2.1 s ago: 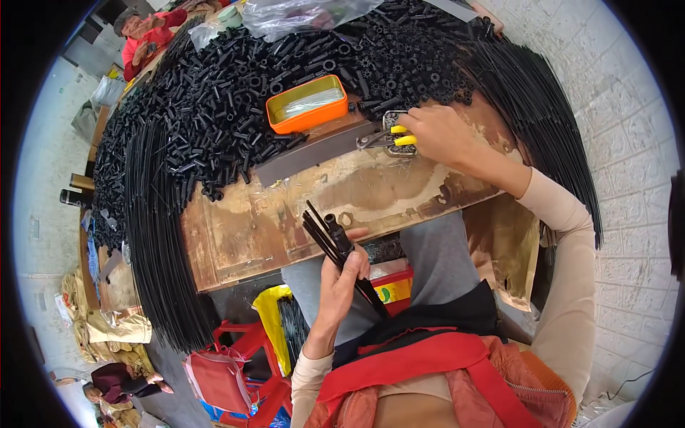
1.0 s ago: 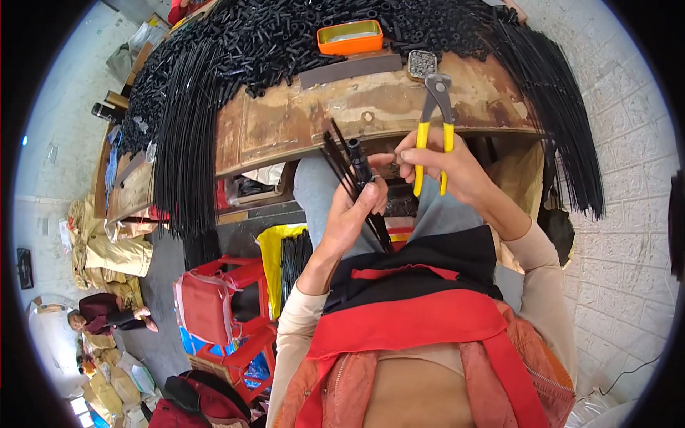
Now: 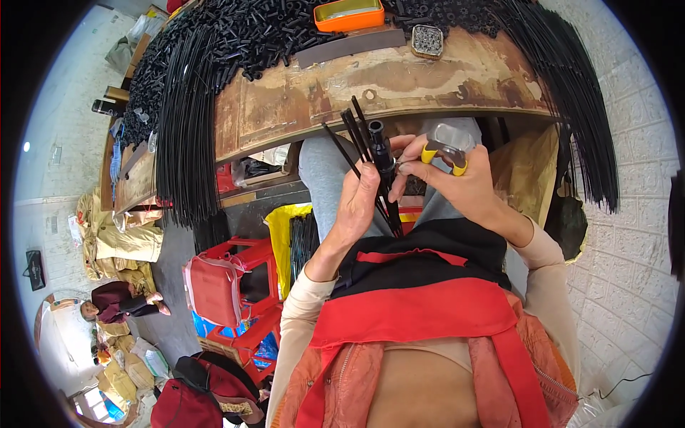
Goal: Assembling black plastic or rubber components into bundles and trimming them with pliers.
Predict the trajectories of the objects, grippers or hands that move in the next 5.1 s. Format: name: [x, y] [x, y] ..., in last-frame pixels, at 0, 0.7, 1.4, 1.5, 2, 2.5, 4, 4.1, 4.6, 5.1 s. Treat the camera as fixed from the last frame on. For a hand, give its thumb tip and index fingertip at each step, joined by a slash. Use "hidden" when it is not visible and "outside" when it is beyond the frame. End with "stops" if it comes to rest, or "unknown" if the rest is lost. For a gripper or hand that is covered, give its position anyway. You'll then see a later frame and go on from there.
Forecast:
yellow-handled pliers: [448, 150] [424, 148] [447, 185] [447, 191] [447, 168] [513, 82] stops
black rib bundle with plastic runner: [375, 171] [361, 165] [375, 170] [372, 173] [380, 159] [256, 161] [419, 182] [421, 175] [419, 184] [409, 155]
left hand: [364, 167]/[402, 146] [343, 148]/[395, 133] [357, 154]/[401, 163] [352, 158]/[400, 166] [364, 148]/[404, 149] [156, 177]/[179, 127] [416, 173]/[411, 165] [421, 177]/[410, 171] [420, 184]/[405, 172] [406, 147]/[407, 135]
right hand: [412, 168]/[413, 162] [426, 167]/[430, 165] [442, 194]/[452, 207] [441, 206]/[454, 223] [448, 185]/[453, 170] [435, 198]/[431, 189] [423, 185]/[436, 166] [423, 184]/[439, 165] [433, 192]/[445, 168] [455, 84]/[448, 72]

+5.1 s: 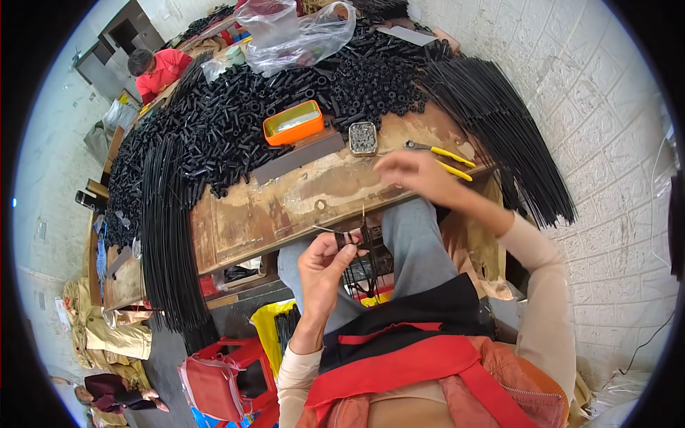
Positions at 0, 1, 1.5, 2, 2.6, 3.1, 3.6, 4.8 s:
black rib bundle with plastic runner: [361, 257] [382, 263] [377, 277] [379, 279] [377, 276] [375, 274] [379, 269] [389, 269]
black plastic notched cap: hidden [380, 215] [383, 230] [388, 235] [381, 231] [382, 227] [388, 227] [387, 236]
left hand: [357, 251]/[356, 240] [390, 250]/[391, 220] [382, 259]/[385, 232] [383, 256]/[387, 237] [384, 256]/[385, 235] [380, 253]/[385, 234] [385, 250]/[386, 232] [388, 254]/[375, 239]
right hand: [392, 179]/[384, 168] [392, 224]/[379, 209] [391, 224]/[384, 219] [394, 233]/[388, 226] [387, 234]/[381, 223] [387, 225]/[384, 219] [392, 242]/[389, 229] [388, 253]/[383, 227]

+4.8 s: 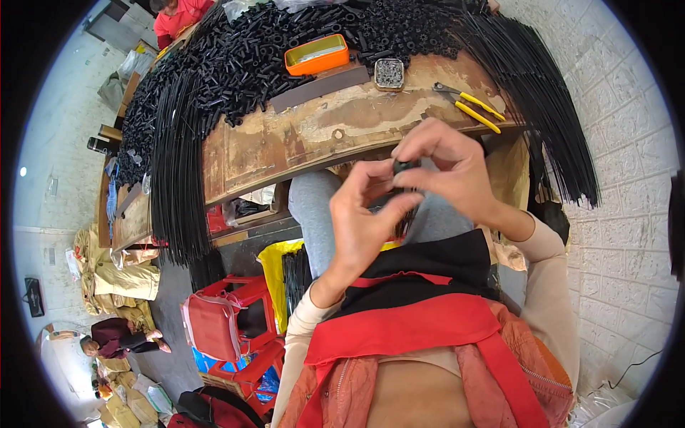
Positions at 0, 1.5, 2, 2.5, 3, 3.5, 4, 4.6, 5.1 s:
yellow-handled pliers: [470, 106] [470, 106] [464, 95] [402, 171] [372, 207] [400, 237] [386, 215] stops
black rib bundle with plastic runner: [405, 203] [342, 190] [335, 183] [336, 209] [338, 226] [347, 238] [342, 227] [338, 222] [349, 230]
black plastic notched cap: [406, 167] [320, 146] [313, 146] [308, 179] [331, 212] [345, 234] [331, 210] [324, 202] [334, 208]
left hand: [405, 187]/[392, 169] [332, 153]/[316, 124] [328, 149]/[333, 140] [335, 176]/[337, 164] [353, 218]/[358, 182] [378, 246]/[381, 206] [358, 220]/[364, 190] [342, 213]/[357, 182] [354, 216]/[361, 188]
right hand: [405, 186]/[402, 156] [373, 195]/[373, 189] [469, 107]/[479, 92] [413, 181]/[401, 151] [402, 190]/[367, 160] [420, 263]/[412, 232] [414, 231]/[403, 202] [415, 227]/[401, 202] [405, 226]/[403, 209]

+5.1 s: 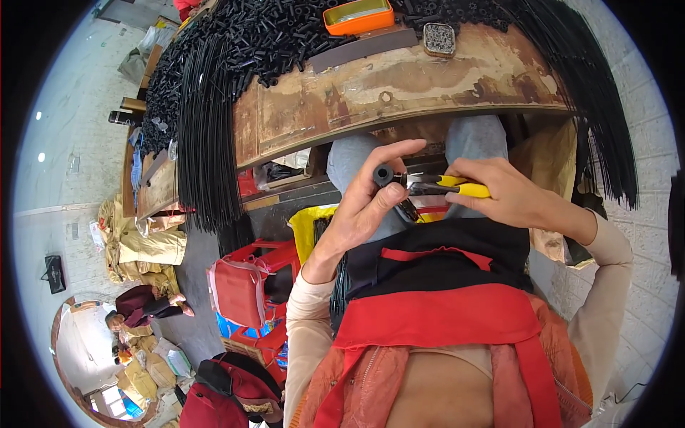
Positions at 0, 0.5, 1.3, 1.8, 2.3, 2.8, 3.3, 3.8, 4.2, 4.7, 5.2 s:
yellow-handled pliers: [447, 187] [450, 184] [429, 36] [465, 50] [488, 114] [509, 161] [517, 155] [508, 152] [503, 153] [468, 119] [467, 178]
black rib bundle with plastic runner: [399, 199] [396, 190] [393, 159] [393, 166] [403, 185] [422, 188] [441, 192] [433, 192] [426, 191] [416, 186] [412, 180]
black plastic notched cap: [383, 174] [390, 172] [386, 140] [390, 142] [397, 153] [422, 158] [447, 164] [441, 164] [433, 163] [421, 157] [412, 150]
left hand: [406, 185]/[413, 154] [409, 182]/[402, 171] [398, 139]/[402, 128] [389, 141]/[399, 112] [399, 157]/[416, 123] unknown
right hand: [456, 199]/[455, 181] [456, 199]/[467, 200] [448, 44]/[442, 35] [445, 80]/[441, 83] [448, 143]/[448, 140] [463, 171]/[468, 166] [468, 173]/[471, 159] [462, 172]/[465, 158] [455, 173]/[459, 153] [442, 159]/[447, 131] [473, 192]/[466, 182]

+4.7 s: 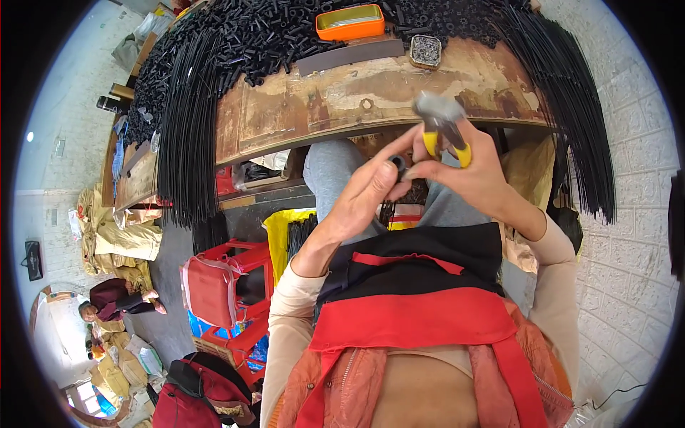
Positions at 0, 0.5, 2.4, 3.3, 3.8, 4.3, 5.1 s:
yellow-handled pliers: [444, 131] [440, 188] [488, 95] [497, 101] stops
black rib bundle with plastic runner: [390, 193] [386, 186] hidden [311, 266] hidden hidden hidden
bundle of loose black ribs: hidden hidden hidden hidden [575, 14] hidden [327, 34]
left hand: [392, 161]/[417, 133] [384, 153]/[406, 165] unknown
right hand: [416, 167]/[423, 141] [446, 201]/[440, 192] [492, 98]/[496, 88] [581, 71]/[583, 75] [585, 29]/[591, 32] unknown

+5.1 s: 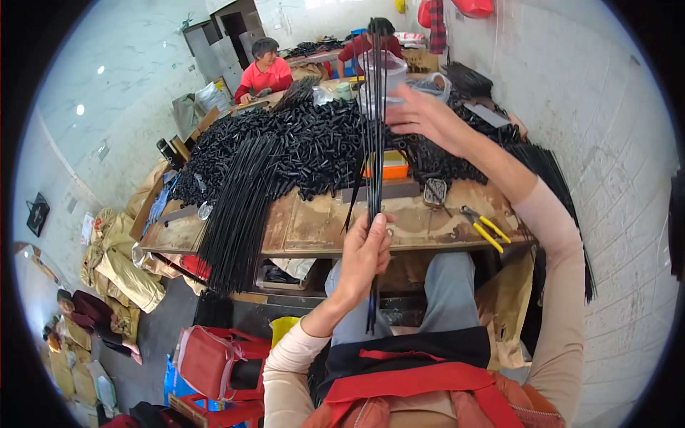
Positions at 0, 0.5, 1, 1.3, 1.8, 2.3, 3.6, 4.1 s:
bundle of loose black ribs: [375, 182] [376, 219] [370, 222] [360, 224] [385, 193] [393, 200] [373, 226] [382, 219]
left hand: [378, 217]/[392, 222] [373, 223]/[398, 220] [374, 228]/[390, 228] [365, 228]/[382, 227] [390, 206]/[405, 200] [400, 204]/[417, 198] [347, 183]/[355, 179] [380, 234]/[385, 223]
right hand: [401, 91]/[387, 114] [401, 223]/[398, 229] [485, 48]/[463, 47] [538, 13]/[518, 10] [403, 134]/[410, 164] [400, 121]/[380, 131] [375, 255]/[367, 252] [383, 255]/[373, 245]

